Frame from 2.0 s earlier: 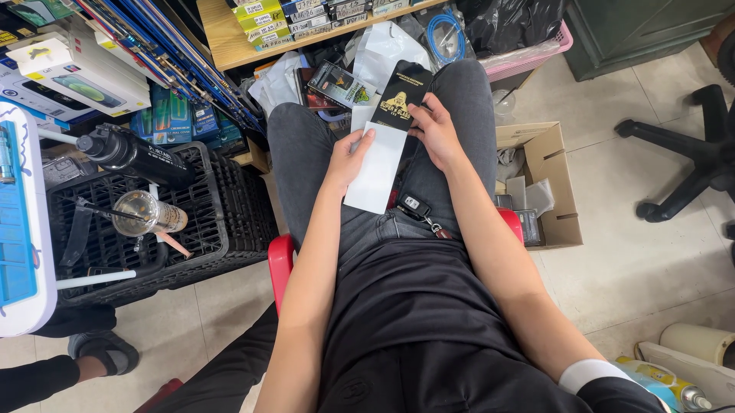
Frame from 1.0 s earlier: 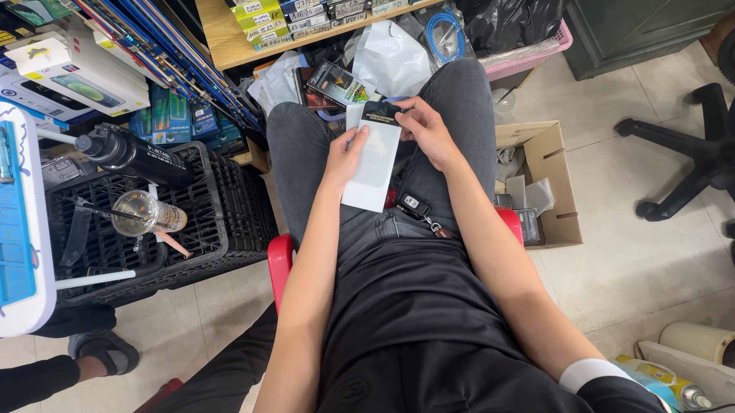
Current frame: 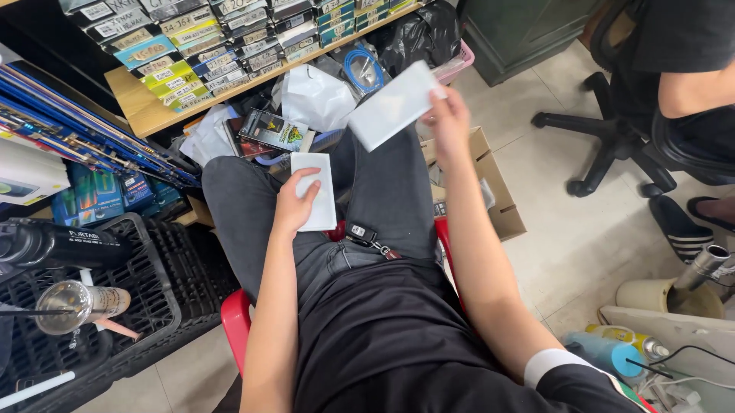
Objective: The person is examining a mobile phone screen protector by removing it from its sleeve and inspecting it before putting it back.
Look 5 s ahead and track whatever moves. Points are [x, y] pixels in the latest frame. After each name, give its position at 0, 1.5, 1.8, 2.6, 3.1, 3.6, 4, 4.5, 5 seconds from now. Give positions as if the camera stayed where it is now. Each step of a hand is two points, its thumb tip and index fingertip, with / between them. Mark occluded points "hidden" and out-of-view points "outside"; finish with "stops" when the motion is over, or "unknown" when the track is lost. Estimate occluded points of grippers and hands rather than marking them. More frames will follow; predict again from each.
white translucent sleeve: [395, 106] [484, 194] [480, 196] stops
black screen protector with gold logo: hidden hidden hidden hidden hidden hidden hidden [335, 140] [357, 120]
left hand: [318, 179]/[320, 167] [327, 190]/[334, 182] [327, 189]/[334, 181] [305, 181]/[307, 166] [315, 181]/[301, 158] [317, 178]/[315, 173] [319, 178]/[318, 174] [328, 183]/[326, 181] [318, 177]/[316, 176]
right hand: [433, 93]/[429, 90] [499, 203]/[501, 201] [499, 203]/[505, 199] [331, 146]/[328, 138] [331, 157]/[326, 143] [337, 143]/[334, 154] [332, 148]/[333, 158] [339, 132]/[338, 143] [380, 110]/[375, 110]

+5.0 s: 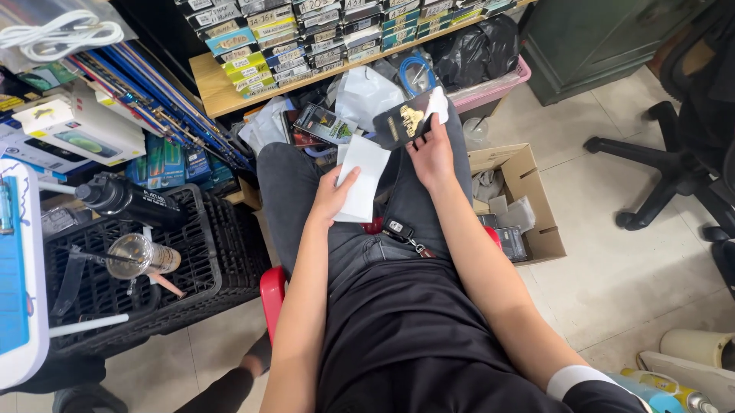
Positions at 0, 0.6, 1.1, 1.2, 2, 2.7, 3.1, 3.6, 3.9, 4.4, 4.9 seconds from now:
black screen protector with gold logo: [410, 118] [383, 142] [368, 133] [369, 133] [378, 143] [377, 143] [365, 134] [368, 135] [359, 129] [375, 140] [380, 141]
left hand: [365, 168]/[363, 168] [365, 168]/[365, 172] [351, 162]/[354, 164] [352, 162]/[355, 165] [362, 168]/[363, 169] [362, 167]/[363, 169] [350, 162]/[353, 165] [354, 163]/[355, 164] [345, 159]/[348, 160] [361, 166]/[361, 168] [363, 166]/[362, 164]
right hand: [434, 111]/[428, 111] [396, 131]/[416, 103] [362, 169]/[349, 159] [366, 159]/[353, 149] [377, 144]/[375, 119] [381, 143]/[381, 117] [362, 178]/[350, 161] [382, 140]/[380, 114] [363, 173]/[350, 165] [378, 146]/[379, 116] [391, 133]/[400, 103]

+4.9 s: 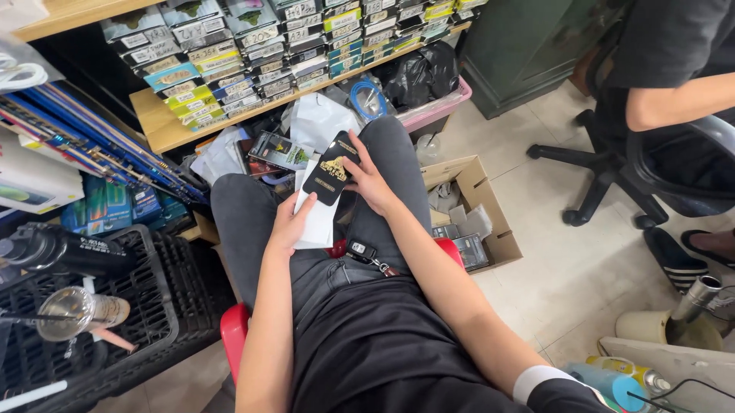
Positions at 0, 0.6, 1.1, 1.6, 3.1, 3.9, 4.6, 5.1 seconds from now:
black screen protector with gold logo: [334, 168] [334, 164] [334, 160] [344, 151] [333, 164] [316, 173] hidden hidden
white translucent sleeve: [317, 216] [320, 216] [325, 212] [320, 215] [323, 219] [319, 216] [324, 216] [461, 136]
stack of white sleeved screen protectors: [309, 218] [313, 218] [314, 213] [302, 193] [304, 194] [297, 190] [303, 183] [313, 206]
left hand: [320, 194]/[320, 192] [316, 191]/[318, 196] [325, 191]/[325, 191] [313, 187]/[317, 187] [321, 191]/[325, 193] [310, 188]/[318, 194] [312, 188]/[322, 193] [305, 188]/[320, 194]
right hand: [344, 160]/[350, 131] [328, 174]/[320, 154] [337, 163]/[335, 159] [347, 150]/[360, 145] [341, 172]/[349, 137] [331, 173]/[326, 168] [327, 188]/[324, 176] [494, 136]/[492, 136]

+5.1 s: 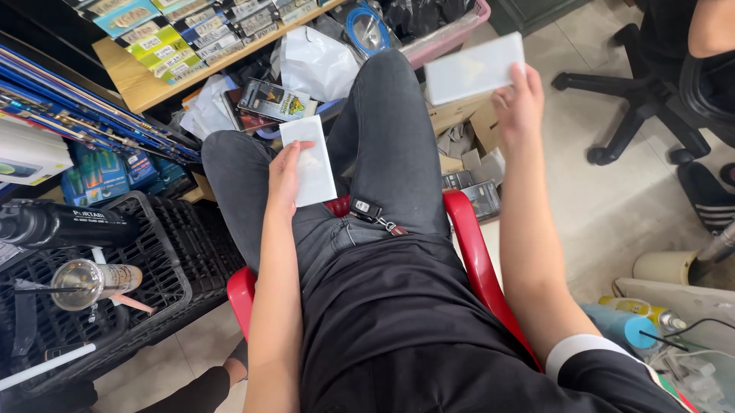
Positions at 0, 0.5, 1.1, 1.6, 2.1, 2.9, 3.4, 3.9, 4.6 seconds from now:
white translucent sleeve: [474, 69] [496, 166] [490, 170] [482, 175] stops
black screen protector with gold logo: hidden hidden hidden hidden hidden hidden [332, 104] [365, 83] [335, 117]
white translucent sleeve: [309, 161] [314, 161] [311, 160] [313, 161] [323, 148] [321, 163] [319, 161] [316, 156] [317, 172]
left hand: [296, 143]/[314, 149] [305, 144]/[321, 145] [306, 155]/[313, 139] [314, 152]/[313, 138] [316, 148]/[312, 135] [326, 154]/[323, 153] [326, 151]/[325, 151] [314, 146]/[314, 145] [311, 150]/[318, 142]
right hand: [515, 66]/[512, 66] [512, 168]/[515, 166] [463, 86]/[462, 79] [328, 128]/[328, 112] [340, 112]/[337, 105] [331, 122]/[330, 126] [326, 115]/[327, 118] [386, 75]/[371, 75] [343, 102]/[358, 62]

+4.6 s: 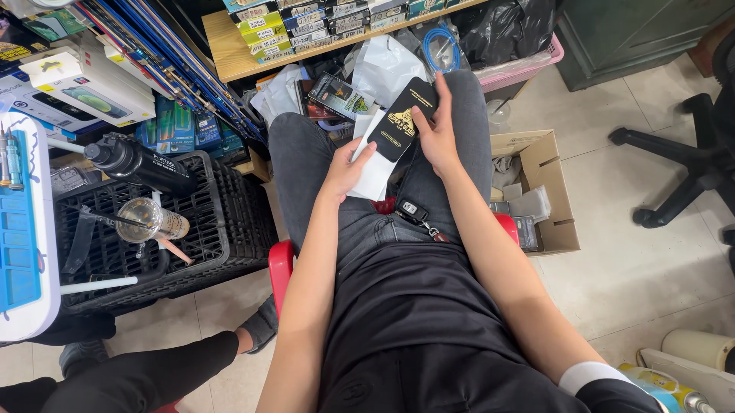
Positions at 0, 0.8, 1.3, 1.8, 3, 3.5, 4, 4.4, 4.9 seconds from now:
black screen protector with gold logo: [403, 119] [398, 119] [383, 102] [394, 114] [397, 119] [381, 103] [397, 117] [396, 112] [398, 121]
left hand: [374, 145]/[380, 140] [375, 141]/[377, 141] [362, 133]/[364, 133] [372, 139]/[375, 139] [370, 143]/[376, 138] [360, 134]/[362, 135] [376, 142]/[377, 140] stops
right hand: [415, 106]/[438, 74] [409, 111]/[421, 77] [379, 145]/[369, 139] [387, 131]/[384, 103] [409, 111]/[420, 81] [378, 155]/[366, 147] [413, 111]/[426, 81] [376, 157]/[363, 136] [405, 114]/[412, 84]

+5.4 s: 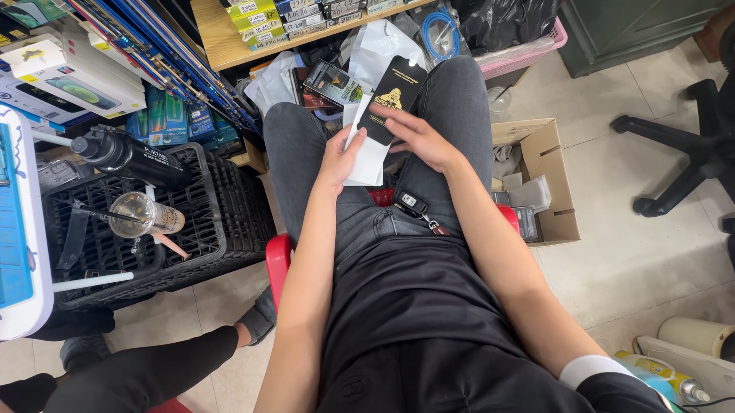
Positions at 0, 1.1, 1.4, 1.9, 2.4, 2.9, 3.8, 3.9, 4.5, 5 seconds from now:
black screen protector with gold logo: [392, 100] [395, 106] [381, 92] [393, 104] [394, 102] [397, 110] [394, 101] [393, 100] [392, 102] [410, 83]
stack of white sleeved screen protectors: [357, 153] [359, 154] [356, 152] [359, 154] [358, 154] [359, 156] [356, 154] [357, 153] [346, 121] [350, 121]
right hand: [386, 119]/[373, 104] [406, 101]/[415, 69] [377, 140]/[363, 123] [409, 102]/[417, 71] [374, 150]/[359, 126] [409, 101]/[423, 67] [408, 102]/[433, 69] [402, 109]/[401, 94] [400, 108]/[398, 109] [413, 99]/[418, 80]

